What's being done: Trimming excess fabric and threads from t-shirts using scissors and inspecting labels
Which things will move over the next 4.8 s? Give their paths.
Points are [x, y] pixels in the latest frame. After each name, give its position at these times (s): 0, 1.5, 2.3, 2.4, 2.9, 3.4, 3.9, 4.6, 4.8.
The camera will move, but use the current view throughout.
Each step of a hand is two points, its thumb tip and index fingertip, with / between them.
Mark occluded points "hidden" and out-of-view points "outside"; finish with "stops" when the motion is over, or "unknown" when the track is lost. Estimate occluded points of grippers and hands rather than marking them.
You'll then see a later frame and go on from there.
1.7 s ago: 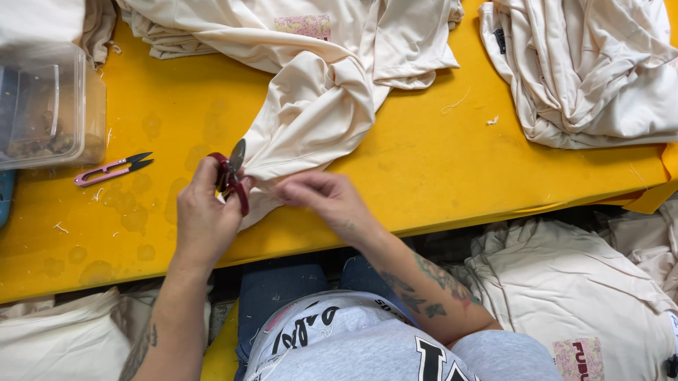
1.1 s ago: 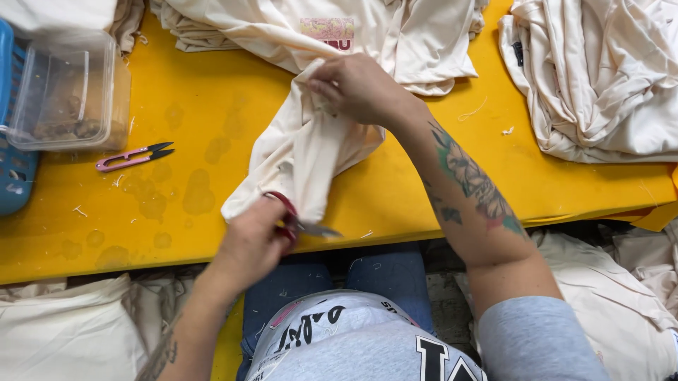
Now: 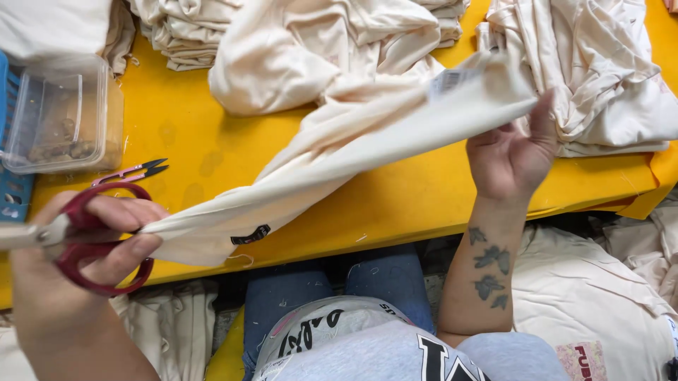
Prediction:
red-handled scissors: [66, 235] [202, 225] [296, 169] [315, 170] [340, 159] [344, 158] [348, 156] stops
cream t-shirt: [339, 106] [340, 116] [351, 111] [351, 111] [354, 109] stops
left hand: [157, 240]/[127, 225] [232, 232]/[219, 216] [278, 184]/[281, 159] [290, 189]/[298, 161] [311, 173]/[321, 152] [318, 170]/[325, 153] [317, 168]/[327, 155] [320, 170]/[330, 149] [325, 170]/[335, 148]
right hand: [550, 96]/[513, 74] [402, 147]/[395, 141] [386, 163]/[389, 153] [386, 163]/[391, 153] [389, 165]/[393, 154] [393, 161]/[398, 151] [393, 162]/[398, 153] [411, 155]/[418, 146] [406, 158]/[413, 147]

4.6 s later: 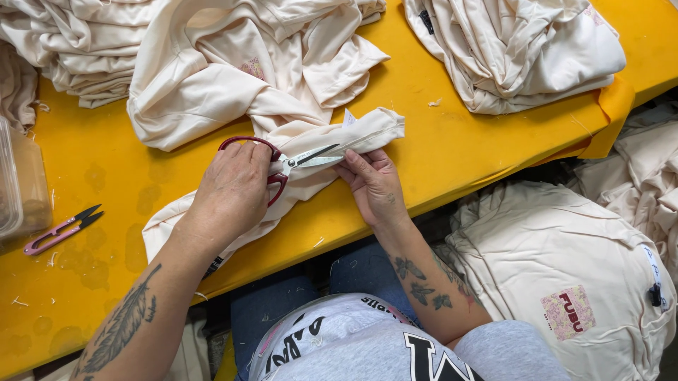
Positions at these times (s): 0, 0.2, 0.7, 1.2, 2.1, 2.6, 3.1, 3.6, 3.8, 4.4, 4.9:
red-handled scissors: [286, 164] [288, 162] [304, 159] [320, 159] [320, 159] [327, 157] [326, 157] [229, 185] [198, 203] [187, 200] [214, 228]
cream t-shirt: [278, 111] [279, 112] [282, 110] [286, 109] [287, 109] [287, 110] [285, 110] [280, 119] [275, 121] [272, 120] [271, 126]
left hand: [259, 186]/[265, 161] [264, 184]/[270, 159] [279, 177]/[284, 152] [296, 180]/[299, 156] [293, 180]/[297, 164] [306, 180]/[307, 158] [302, 183]/[308, 167] [229, 217]/[224, 188] [198, 232]/[193, 211] [186, 227]/[179, 209] [215, 252]/[208, 229]
right hand: [348, 151]/[352, 140] [343, 154]/[349, 142] [371, 141]/[373, 128] [370, 147]/[373, 131] [377, 144]/[378, 127] [373, 146]/[377, 130] [369, 146]/[375, 130] [374, 140]/[394, 112] [366, 142]/[383, 121] [349, 133]/[340, 131] [327, 147]/[324, 143]

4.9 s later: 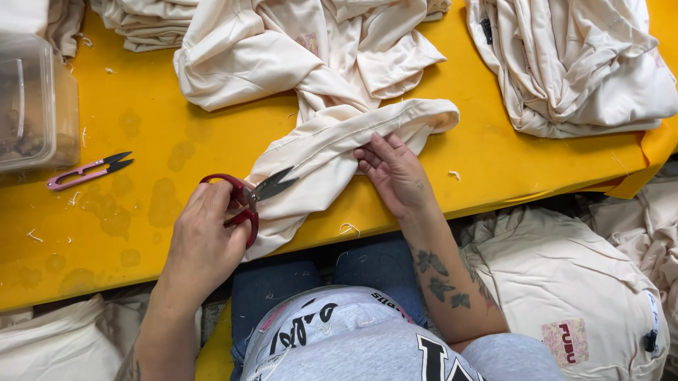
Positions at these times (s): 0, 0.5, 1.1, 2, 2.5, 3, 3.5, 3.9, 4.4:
red-handled scissors: [249, 197] [257, 187] [287, 171] [292, 166] [290, 164] [305, 160] [308, 160] [307, 160] [321, 156]
left hand: [246, 221]/[244, 198] [246, 216]/[244, 187] [260, 198]/[265, 172] [261, 186]/[269, 170] [261, 184]/[269, 166] [277, 182]/[285, 158] [279, 182]/[288, 160] [280, 177]/[288, 160] [293, 178]/[300, 155]
right hand: [375, 138]/[372, 133] [347, 155]/[352, 139] [336, 165]/[343, 151] [339, 165]/[344, 153] [358, 154]/[364, 144] [360, 155]/[364, 143] [360, 156]/[366, 145] [378, 146]/[382, 134] [373, 152]/[380, 140]

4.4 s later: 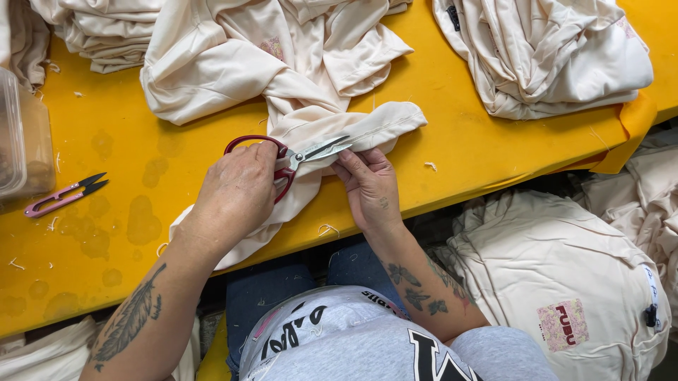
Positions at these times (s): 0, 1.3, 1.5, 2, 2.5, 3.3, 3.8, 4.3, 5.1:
red-handled scissors: [292, 160] [134, 202] [126, 209] [107, 205] stops
cream t-shirt: [295, 106] [293, 114] [291, 113] [314, 118] [305, 140] [302, 136] [302, 142] [302, 151] [285, 146]
left hand: [265, 184]/[270, 161] [126, 237]/[112, 211] [119, 232]/[100, 216] [92, 209]/[69, 191] [195, 228]/[191, 188] [119, 229]/[129, 212] [145, 266]/[155, 266] [151, 281]/[156, 280] [162, 280]/[159, 255]
right hand: [342, 151]/[347, 138] [405, 123]/[395, 113] [438, 120]/[414, 102] [486, 148]/[487, 151] [476, 110]/[492, 92] [477, 149]/[475, 148] [498, 151]/[507, 161] [500, 160]/[473, 154] [394, 202]/[396, 202]

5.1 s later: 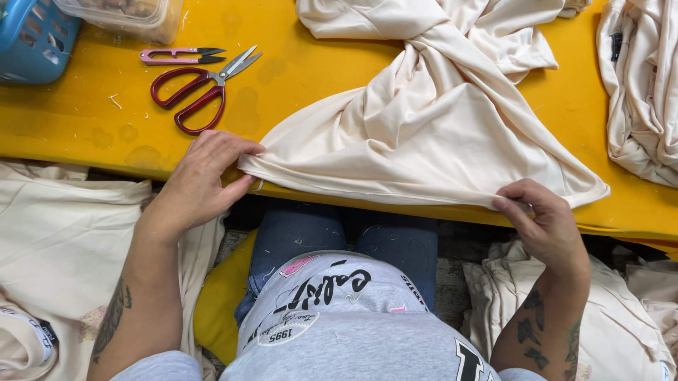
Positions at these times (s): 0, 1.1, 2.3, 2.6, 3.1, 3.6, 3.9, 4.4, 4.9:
red-handled scissors: [216, 79] [216, 79] [216, 79] [216, 79] [216, 79] [216, 79] [216, 79] [214, 79] [201, 77]
cream t-shirt: [429, 101] [408, 74] [397, 50] [390, 56] [394, 59] [390, 56] [386, 58] [386, 54] [391, 55]
left hand: [252, 177]/[261, 152] [587, 21]/[645, 9] [259, 128]/[257, 135] [253, 133]/[253, 135] [247, 137]/[246, 134] [249, 140]/[246, 134] [246, 138]/[245, 131] [196, 114]/[183, 74] [187, 104]/[155, 100]
right hand: [496, 202]/[497, 203] [305, 213]/[300, 206] [527, 57]/[517, 43] [512, 63]/[505, 51] [508, 66]/[560, 38] [607, 47]/[606, 49] [492, 246]/[483, 249] [434, 115]/[426, 100] [454, 89]/[458, 74]

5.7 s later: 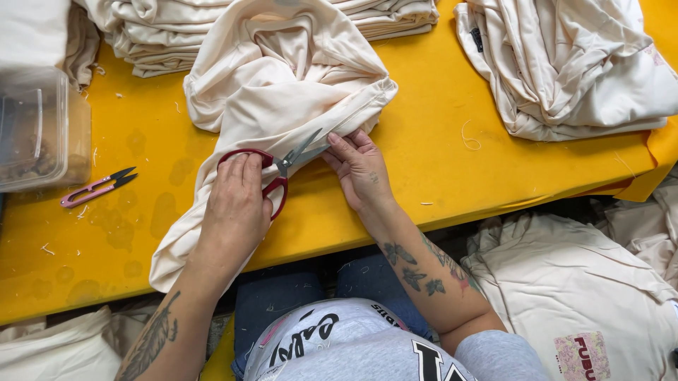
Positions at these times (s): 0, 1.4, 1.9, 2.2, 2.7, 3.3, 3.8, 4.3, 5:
red-handled scissors: [281, 166] [290, 153] [294, 149] [299, 147] [300, 146] [300, 147] [306, 143] [305, 146] [312, 140]
left hand: [258, 198]/[261, 158] [260, 174]/[268, 155] [265, 173]/[271, 150] [271, 172]/[276, 147] [272, 169]/[277, 152] [273, 170]/[279, 147] [276, 167]/[283, 147] [275, 171]/[282, 154] [284, 168]/[288, 141]
right hand: [331, 135]/[336, 123] [332, 133]/[337, 123] [343, 125]/[346, 114] [343, 127]/[347, 115] [342, 128]/[346, 116] [351, 120]/[354, 107] [346, 122]/[351, 109] [363, 113]/[363, 101] [352, 120]/[355, 106]

